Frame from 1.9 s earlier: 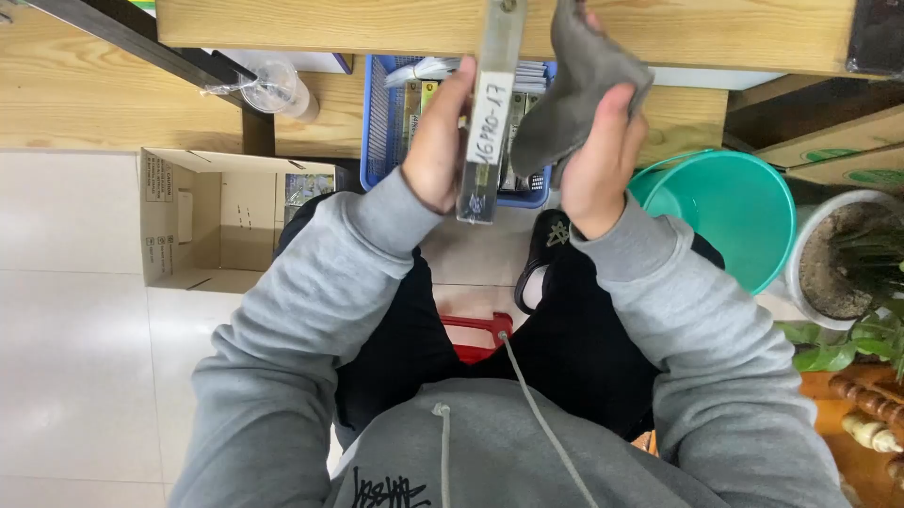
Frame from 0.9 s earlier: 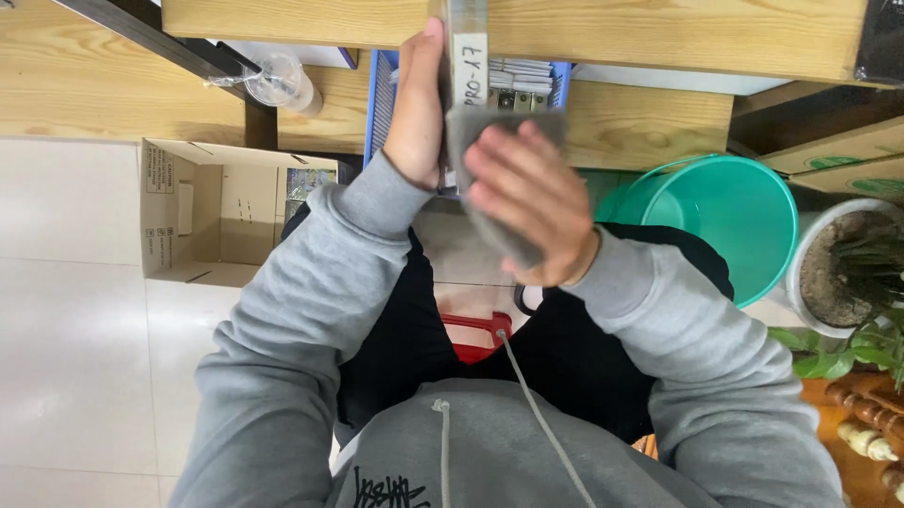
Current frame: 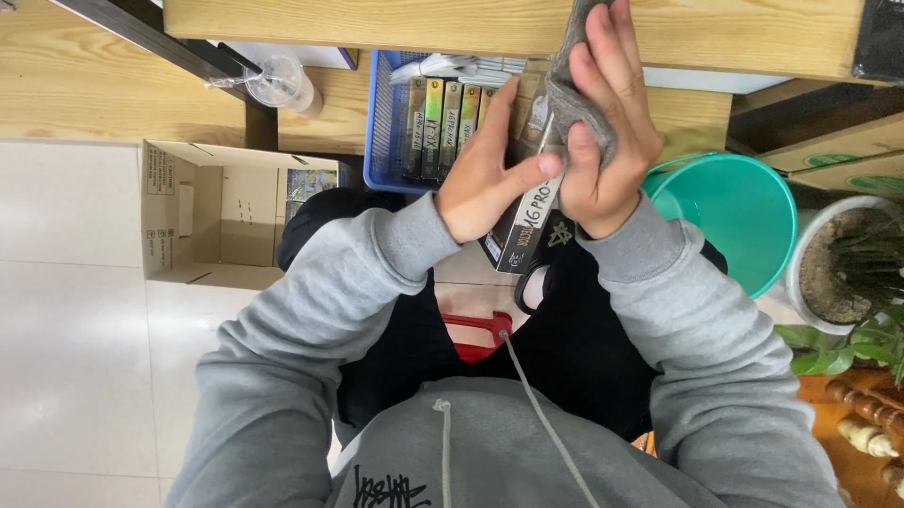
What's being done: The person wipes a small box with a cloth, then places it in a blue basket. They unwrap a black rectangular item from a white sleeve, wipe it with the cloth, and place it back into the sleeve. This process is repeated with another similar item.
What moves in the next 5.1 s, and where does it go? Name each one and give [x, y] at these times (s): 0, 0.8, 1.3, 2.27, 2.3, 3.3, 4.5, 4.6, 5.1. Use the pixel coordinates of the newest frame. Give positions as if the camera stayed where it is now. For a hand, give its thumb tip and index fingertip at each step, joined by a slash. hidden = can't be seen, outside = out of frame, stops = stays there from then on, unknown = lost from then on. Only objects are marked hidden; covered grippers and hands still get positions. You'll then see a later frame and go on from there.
shiny printed screen protector box: [530, 176] [510, 37] [531, 143] [518, 136] [519, 137] [516, 132] [532, 140] [534, 139] [462, 68]
grey cloth: [576, 92] [500, 114] [608, 54] [590, 80] [602, 77] [586, 98] [616, 101] [621, 101] [485, 138]
left hand: [557, 161]/[516, 71] [458, 85]/[510, 70] [528, 158]/[545, 91] [508, 100]/[523, 67] [512, 101]/[526, 71] [520, 110]/[512, 56] [531, 113]/[500, 65] [527, 114]/[482, 75] [411, 55]/[480, 47]
right hand: [584, 121]/[578, 50] [460, 184]/[470, 101] [651, 49]/[599, 23] [591, 120]/[611, 31] [606, 110]/[620, 26] [578, 140]/[600, 36] [646, 135]/[623, 42] [655, 136]/[628, 42] [487, 222]/[464, 151]

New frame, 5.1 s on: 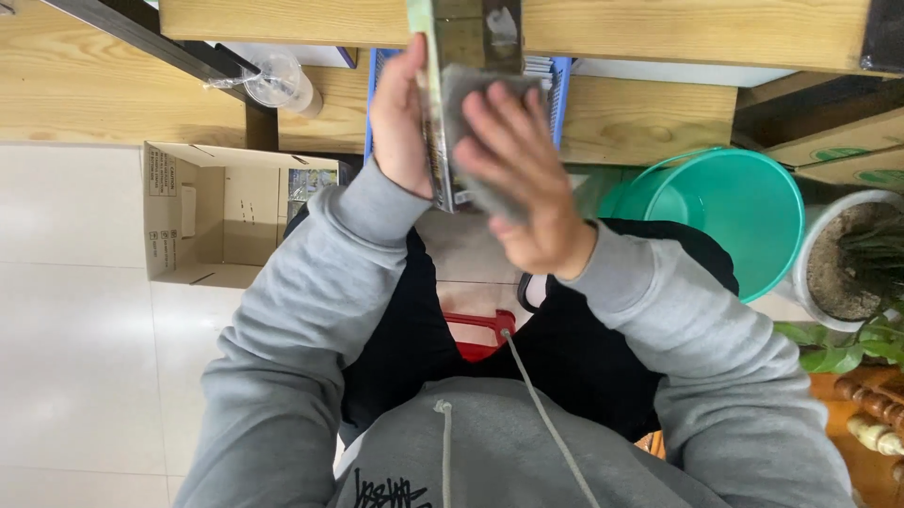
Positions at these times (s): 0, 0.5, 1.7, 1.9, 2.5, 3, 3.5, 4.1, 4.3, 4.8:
shiny printed screen protector box: [459, 63] [510, 159] [519, 154] [528, 150] [509, 160] [534, 109] [521, 120] [487, 58] [495, 191] [476, 101]
grey cloth: [483, 134] [545, 75] [576, 93] [591, 103] [571, 149] [626, 86] [604, 79] [488, 139] [523, 90] [592, 67]
left hand: [408, 51]/[478, 41] [493, 104]/[548, 119] [515, 148]/[547, 97] [527, 176]/[540, 80] [530, 190]/[542, 96] [516, 146]/[527, 60] [489, 120]/[527, 65] [427, 55]/[499, 58] [482, 103]/[534, 122] [420, 52]/[483, 53]
right hand: [486, 219]/[461, 147] [535, 101]/[547, 18] [575, 131]/[585, 29] [595, 169]/[569, 74] [580, 208]/[541, 121] [699, 67]/[617, 10] [662, 49]/[594, 18] [451, 209]/[446, 125] [494, 158]/[501, 62] [659, 22]/[593, 8]

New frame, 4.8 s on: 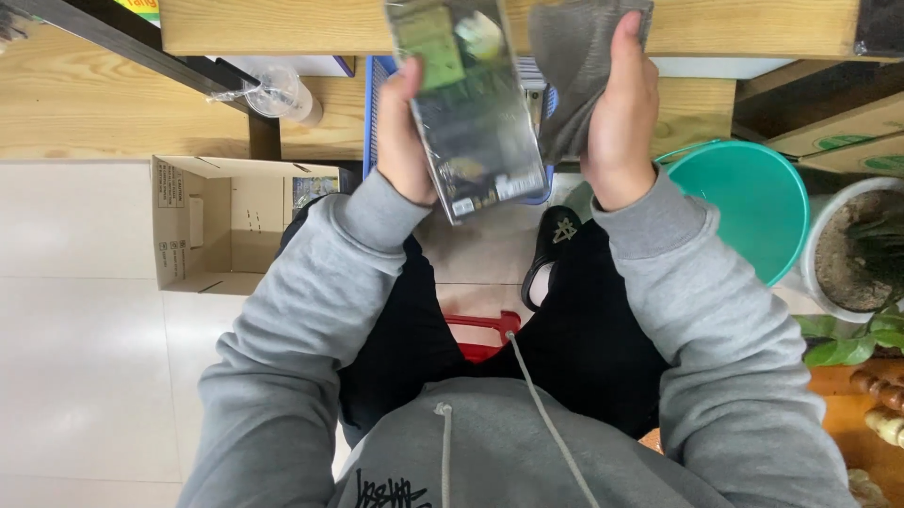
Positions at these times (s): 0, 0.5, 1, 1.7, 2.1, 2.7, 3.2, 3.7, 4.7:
shiny printed screen protector box: [466, 106] [477, 69] [479, 88] [441, 60] [450, 92] [463, 97] [476, 76] [454, 57] [471, 57]
grey cloth: [579, 68] [605, 84] [610, 86] [593, 78] [550, 124] [543, 122] [623, 54] [659, 23] [637, 28]
left hand: [408, 61]/[472, 58] [509, 125]/[510, 78] [513, 140]/[507, 105] [484, 108]/[467, 80] [492, 134]/[488, 118] [496, 131]/[488, 103] [497, 128]/[488, 92] [489, 119]/[480, 90] [489, 109]/[479, 79]
right hand: [642, 20]/[578, 9] [635, 71]/[583, 28] [656, 55]/[593, 20] [661, 29]/[584, 6] [589, 76]/[539, 55] [583, 64]/[522, 57] [708, 0]/outside outside [633, 23]/outside

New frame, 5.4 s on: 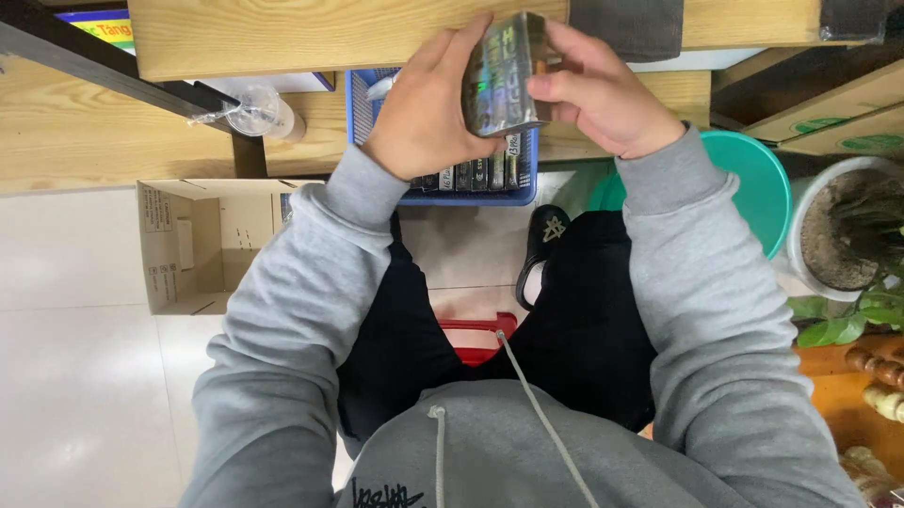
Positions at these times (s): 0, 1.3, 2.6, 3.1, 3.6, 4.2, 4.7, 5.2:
shiny printed screen protector box: [506, 73] [477, 87] [462, 91] [485, 88] [471, 70] [475, 64] [513, 50] [510, 38]
left hand: [501, 144]/[486, 12] [469, 132]/[456, 23] [451, 100]/[463, 24] [497, 144]/[496, 40] [485, 113]/[424, 4] [508, 103]/[410, 3] [483, 91]/[391, 10] [472, 77]/[457, 54]
right hand: [541, 88]/[514, 27] [525, 88]/[516, 31] [538, 81]/[520, 30] [557, 67]/[528, 27] [513, 130]/[517, 113] [473, 114]/[517, 79] [584, 23]/outside outside

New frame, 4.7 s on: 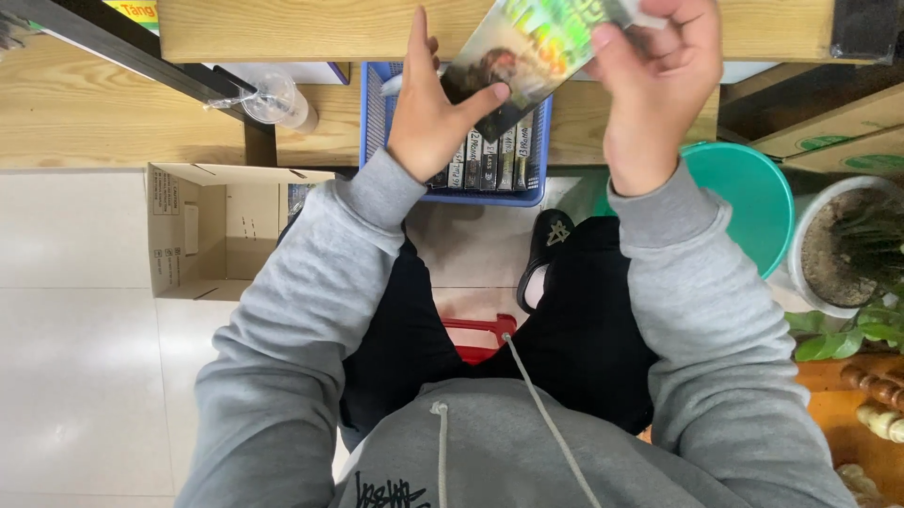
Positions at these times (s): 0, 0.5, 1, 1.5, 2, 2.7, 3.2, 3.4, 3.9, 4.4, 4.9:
shiny printed screen protector box: [534, 54] [532, 42] [453, 39] [423, 20] [362, 30] stops
white sleeve: hidden hidden [548, 58] [614, 19] [598, 20] [570, 33] [547, 53] [520, 39] outside outside [499, 1]
left hand: [500, 94]/[415, 10] [493, 78]/[479, 55] [366, 5]/[383, 23] [336, 4]/[350, 15] [351, 34]/[372, 41] [331, 21]/[330, 29] [493, 83]/outside [523, 50]/[529, 7] [508, 4]/outside [510, 9]/outside [517, 41]/outside
right hand: [606, 30]/[649, 0] [630, 8]/outside [557, 33]/[530, 37] outside outside outside outside outside [516, 78]/outside [494, 54]/outside [520, 12]/outside

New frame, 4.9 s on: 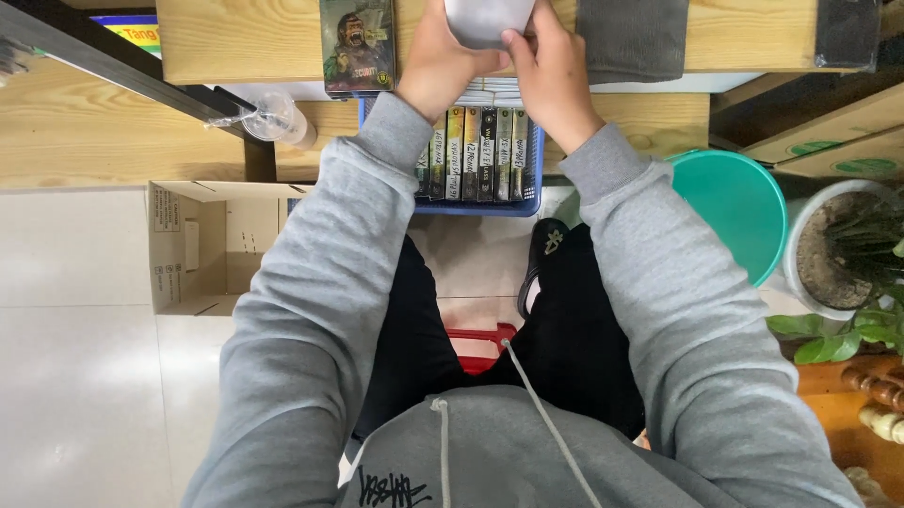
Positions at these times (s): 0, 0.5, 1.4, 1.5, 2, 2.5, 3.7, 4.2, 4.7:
white sleeve: [489, 20] [501, 24] [496, 64] [491, 63] [489, 45] [491, 43] [493, 43] [500, 42] [478, 85]
left hand: [508, 58]/outside [497, 24]/[490, 1] [486, 50]/[465, 18] [484, 42]/[465, 19] [484, 48]/[461, 17] [481, 53]/[456, 8] [492, 74]/[479, 29] [495, 66]/[480, 14] [439, 24]/[519, 26]
right hand: [509, 30]/[512, 10] [509, 30]/[518, 6] [506, 98]/[496, 83] [507, 87]/[501, 82] [511, 50]/[512, 25] [508, 51]/[524, 23] [513, 46]/[518, 31] [524, 31]/[522, 44] [499, 119]/[485, 134]

